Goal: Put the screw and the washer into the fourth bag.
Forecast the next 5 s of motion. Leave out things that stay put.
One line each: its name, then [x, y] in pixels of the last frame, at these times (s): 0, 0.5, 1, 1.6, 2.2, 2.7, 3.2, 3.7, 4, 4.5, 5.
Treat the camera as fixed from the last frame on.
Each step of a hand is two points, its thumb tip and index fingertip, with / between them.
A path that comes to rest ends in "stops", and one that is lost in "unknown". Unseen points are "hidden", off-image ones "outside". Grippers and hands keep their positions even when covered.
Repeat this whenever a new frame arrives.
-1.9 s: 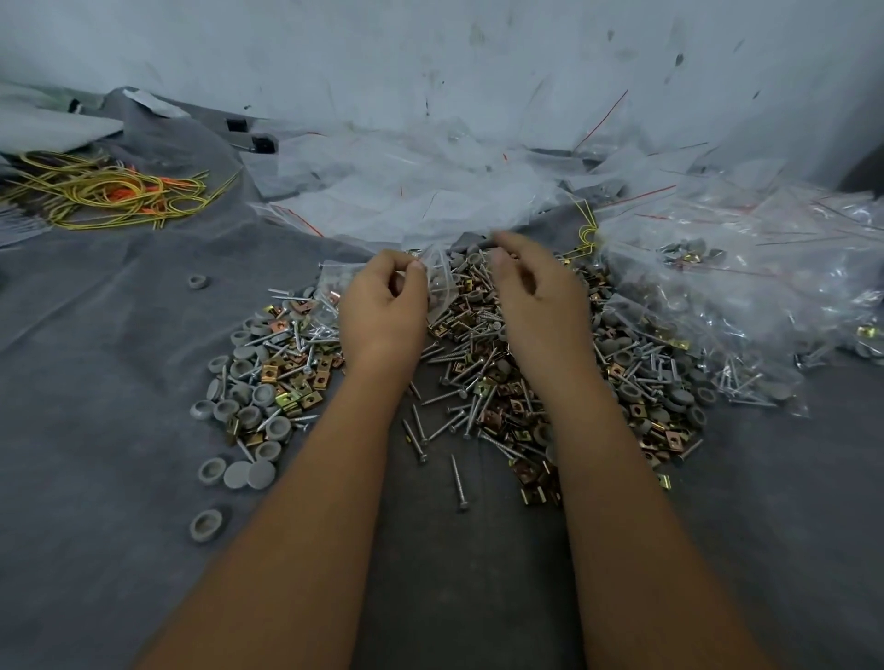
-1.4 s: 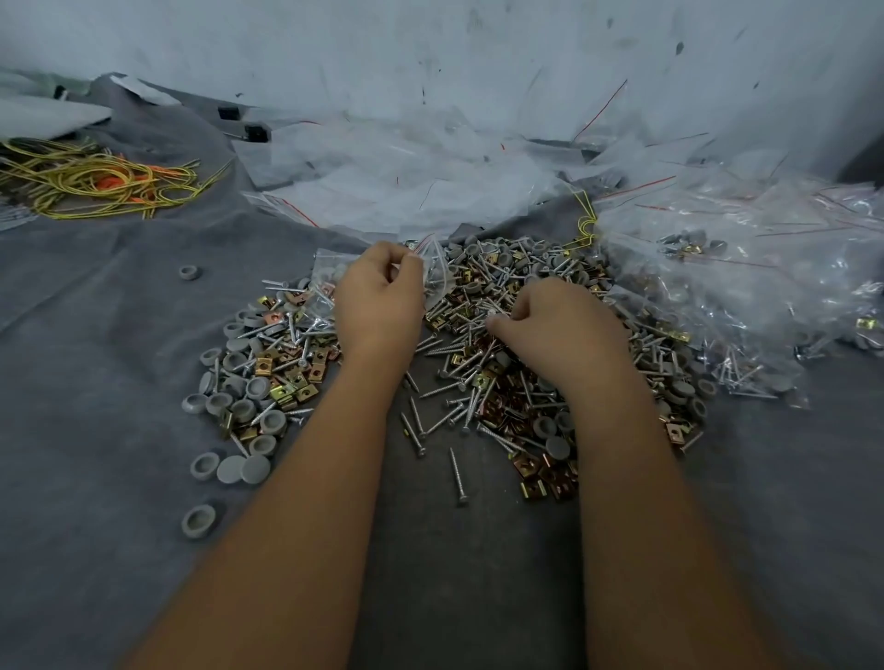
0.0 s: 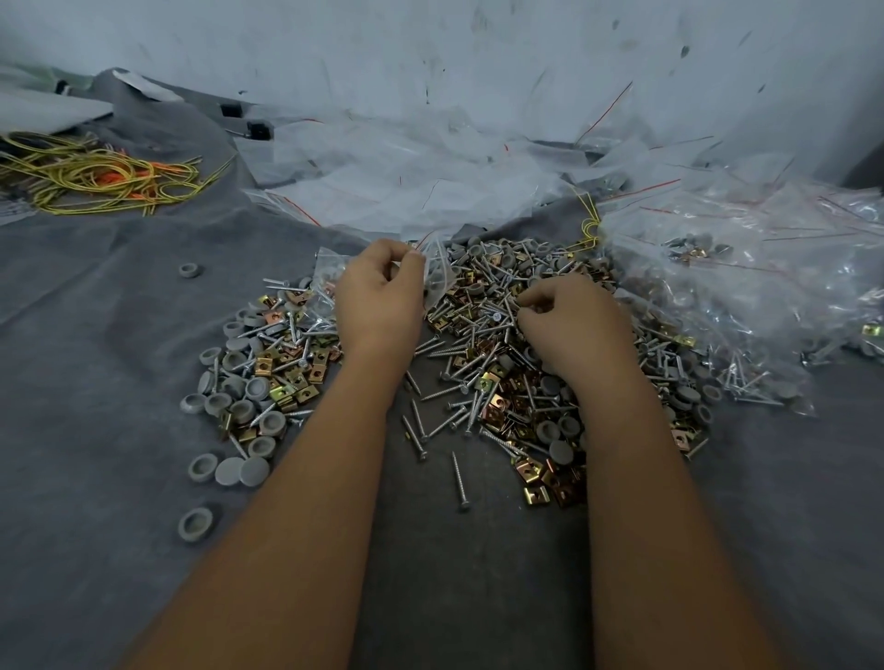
clear zip bag filled with hardware (fourth bag): [417, 275] [418, 275] [398, 276] [425, 268] [432, 272] [439, 278] [429, 270] [433, 271] [435, 273] [445, 284] [440, 280]
grey plastic cap washer: hidden hidden hidden hidden hidden hidden hidden [521, 323] [538, 285] hidden hidden
left hand: [412, 253]/[426, 265] [414, 255]/[428, 266] [434, 259]/[448, 272] [400, 243]/[416, 251] [415, 249]/[432, 260] [417, 248]/[431, 261] [402, 241]/[416, 249] [408, 245]/[423, 253] [409, 243]/[424, 253] [435, 253]/[445, 268] [422, 250]/[437, 266]
right hand: [525, 307]/[510, 299] [529, 306]/[513, 293] [446, 271]/[449, 265] [557, 256]/[537, 234] [493, 267]/[488, 261] [479, 280]/[451, 258] [550, 296]/[532, 305] [529, 333]/[510, 319] [556, 295]/[535, 272] [468, 261]/[463, 247] [530, 317]/[504, 300]

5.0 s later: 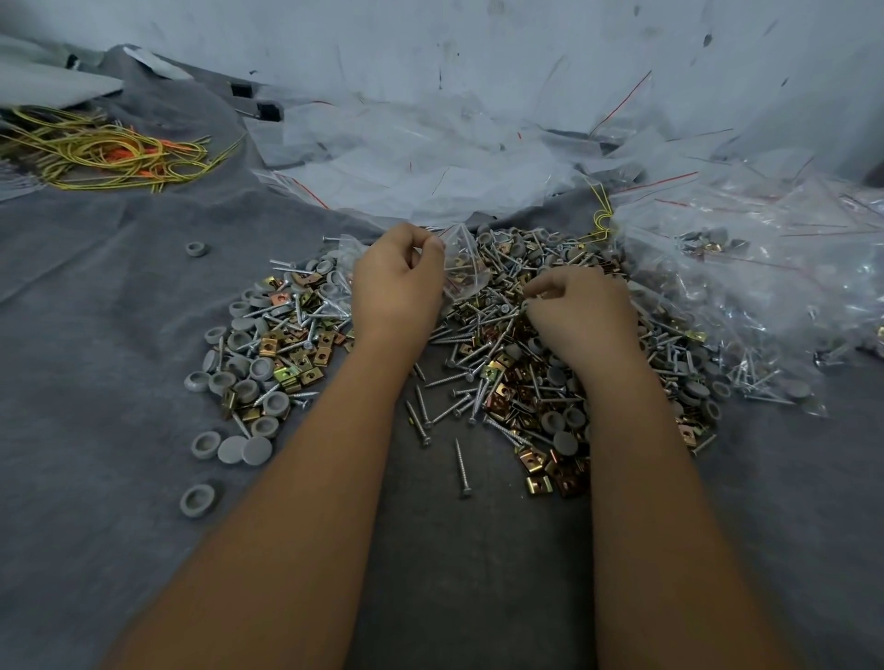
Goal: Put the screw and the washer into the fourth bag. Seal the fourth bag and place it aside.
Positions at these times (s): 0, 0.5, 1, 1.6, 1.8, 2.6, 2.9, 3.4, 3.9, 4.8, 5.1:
clear zip bag filled with hardware (fourth bag): [449, 265] [451, 265] [456, 271] [480, 261] [487, 261] [478, 270] [476, 272] [476, 279] [482, 288] [437, 246] [529, 230]
left hand: [431, 234]/[446, 251] [433, 235]/[446, 251] [446, 237]/[460, 251] [487, 224]/[500, 228] [483, 237]/[497, 256] [434, 217]/[435, 217] [435, 219]/[438, 224] [452, 224]/[458, 235] [487, 243]/[482, 247] [374, 171]/[402, 143] [523, 285]/[519, 252]
right hand: [539, 307]/[513, 288] [528, 295]/[511, 308] [484, 248]/[479, 235] [490, 252]/[510, 268] [491, 241]/[521, 225] [537, 235]/[539, 235] [528, 231]/[527, 234] [508, 238]/[512, 238] [498, 246]/[504, 244] [470, 265]/[464, 260] [588, 208]/[570, 226]

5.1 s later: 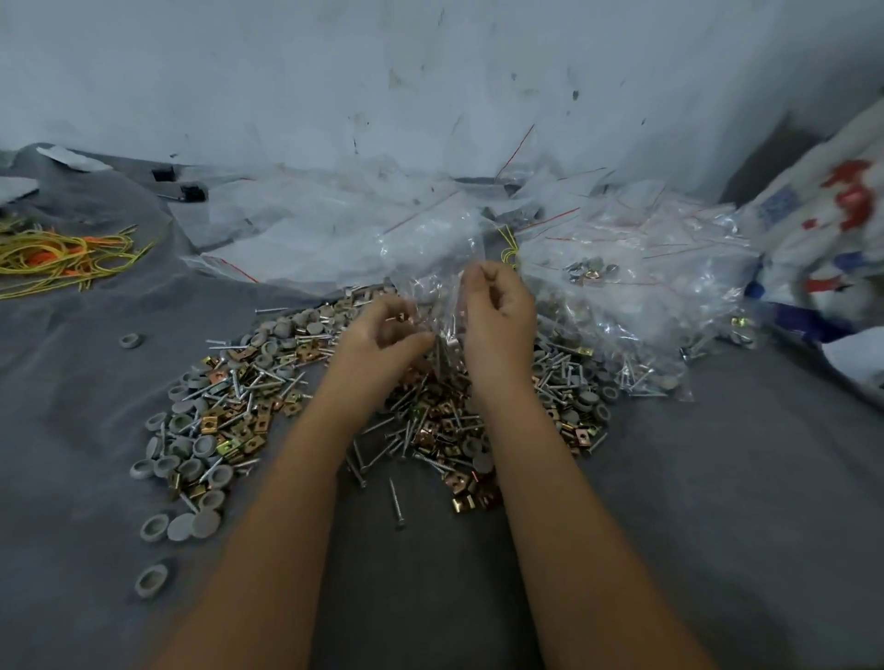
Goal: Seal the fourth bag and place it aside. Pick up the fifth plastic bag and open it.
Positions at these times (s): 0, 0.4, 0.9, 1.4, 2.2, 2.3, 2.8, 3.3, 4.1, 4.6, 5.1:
clear zip bag filled with hardware (fourth bag): [435, 283] [582, 246] [590, 268] stops
clear zip bag with red strip (fifth bag): hidden hidden hidden [375, 261] [364, 318] [360, 316] [372, 310] [373, 308] [394, 286] [242, 196] [322, 309]
left hand: [430, 335]/[423, 307] [557, 231]/[534, 197] [402, 283]/[394, 248] [271, 303]/[245, 275] [302, 265]/[316, 273] [296, 288]/[309, 279] [403, 347]/[419, 297] [352, 291]/[378, 289] [399, 313]/[398, 334] [210, 238]/[221, 253] [335, 331]/[338, 319]
right hand: [470, 267]/[457, 284] [646, 199]/[661, 211] [404, 288]/[401, 279] [351, 296]/[355, 288] [421, 287]/[405, 304] [428, 288]/[415, 286] [417, 304]/[407, 297] [406, 313]/[401, 297] [423, 278]/[424, 289] [394, 329]/[369, 319] [361, 369]/[355, 369]

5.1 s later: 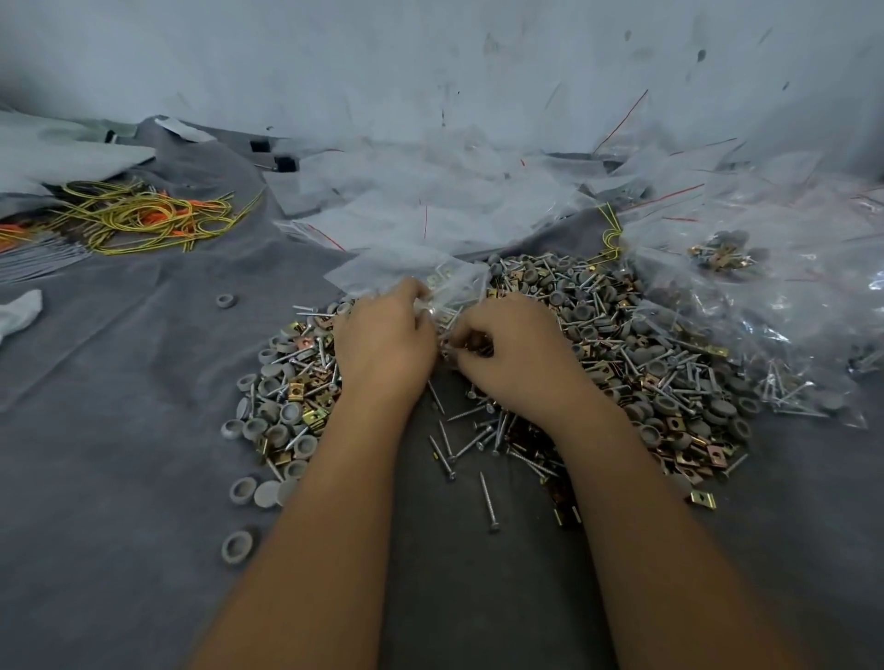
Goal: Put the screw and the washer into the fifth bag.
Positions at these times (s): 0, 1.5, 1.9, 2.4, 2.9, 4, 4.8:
clear zip bag with red strip (fifth bag): [412, 280] [394, 284] [393, 282] [396, 279] [405, 282] [417, 280] [425, 283]
left hand: [425, 305]/[427, 292] [420, 288]/[417, 303] [411, 285]/[414, 302] [414, 281]/[415, 299] [438, 278]/[444, 293] [427, 283]/[428, 301] [445, 287]/[452, 302]
right hand: [450, 348]/[444, 348] [449, 364]/[447, 336] [453, 355]/[446, 344] [461, 330]/[446, 305] [466, 287]/[469, 279] [469, 337]/[466, 334] [483, 271]/[489, 265]

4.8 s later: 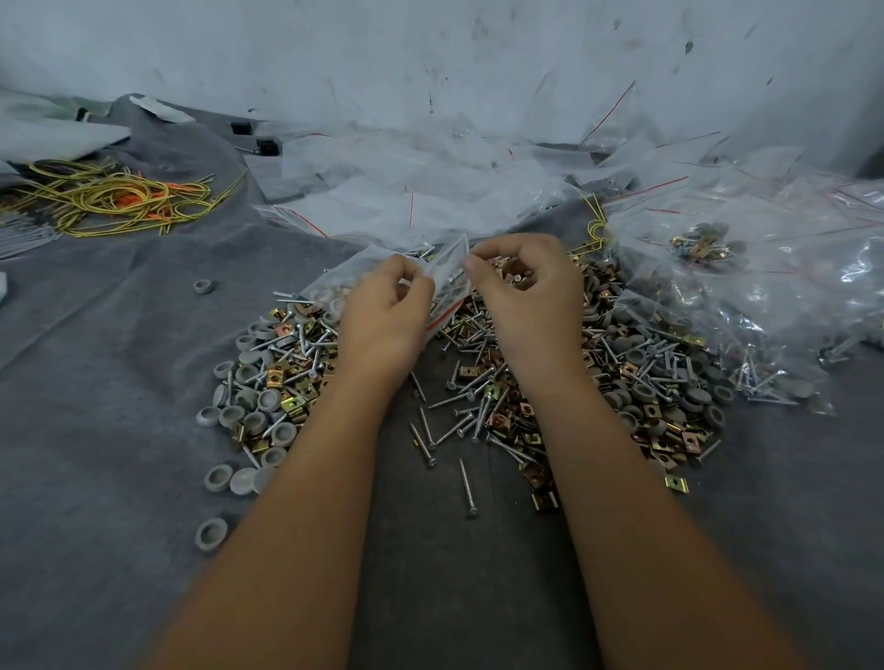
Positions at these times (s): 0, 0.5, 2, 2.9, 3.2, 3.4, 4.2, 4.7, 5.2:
silver screw: hidden hidden hidden hidden hidden hidden [463, 270] [502, 285] hidden
left hand: [428, 274]/[435, 289] [421, 268]/[430, 283] [400, 273]/[401, 278] [415, 275]/[419, 294] stops
right hand: [466, 258]/[472, 252] [469, 260]/[472, 242] [462, 300]/[446, 294] [498, 287]/[476, 266] [449, 341]/[449, 311] [452, 330]/[443, 316] [454, 273]/[455, 264] [503, 293]/[480, 255] [443, 346]/[435, 315]

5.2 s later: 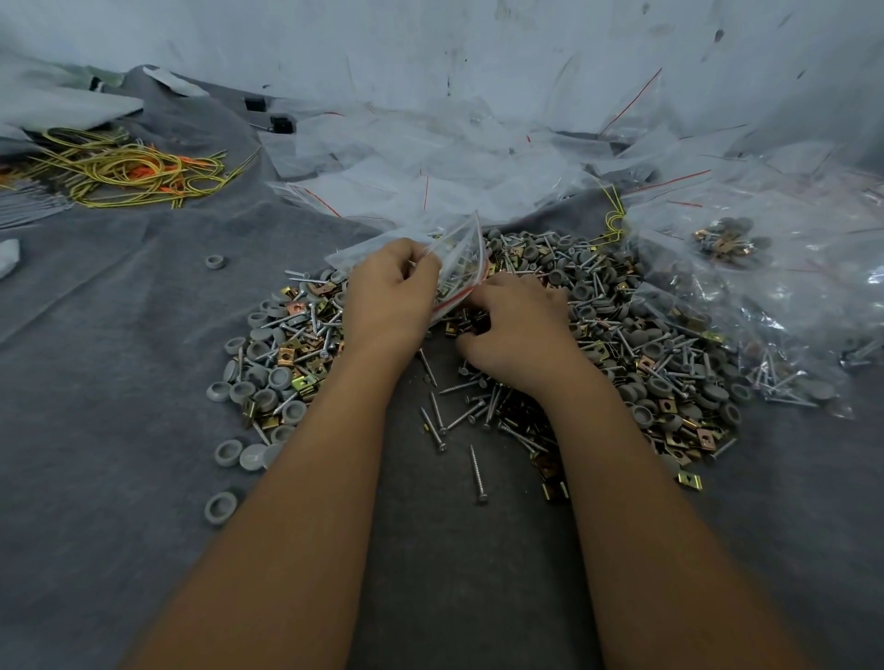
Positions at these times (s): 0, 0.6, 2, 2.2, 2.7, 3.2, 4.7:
clear zip bag with red strip (fifth bag): [432, 256] [430, 251] [430, 253] [431, 254] [430, 254] [436, 260] [412, 239]
left hand: [430, 258]/[436, 277] [430, 255]/[435, 279] [424, 257]/[421, 280] [424, 257]/[421, 281] [424, 258]/[421, 280] [441, 261]/[441, 279] [391, 236]/[402, 253]
right hand: [455, 332]/[448, 300] [459, 303]/[457, 302] [451, 329]/[454, 300] [455, 320]/[459, 306] [467, 286]/[471, 290] [512, 248]/[501, 234] [447, 306]/[442, 297]

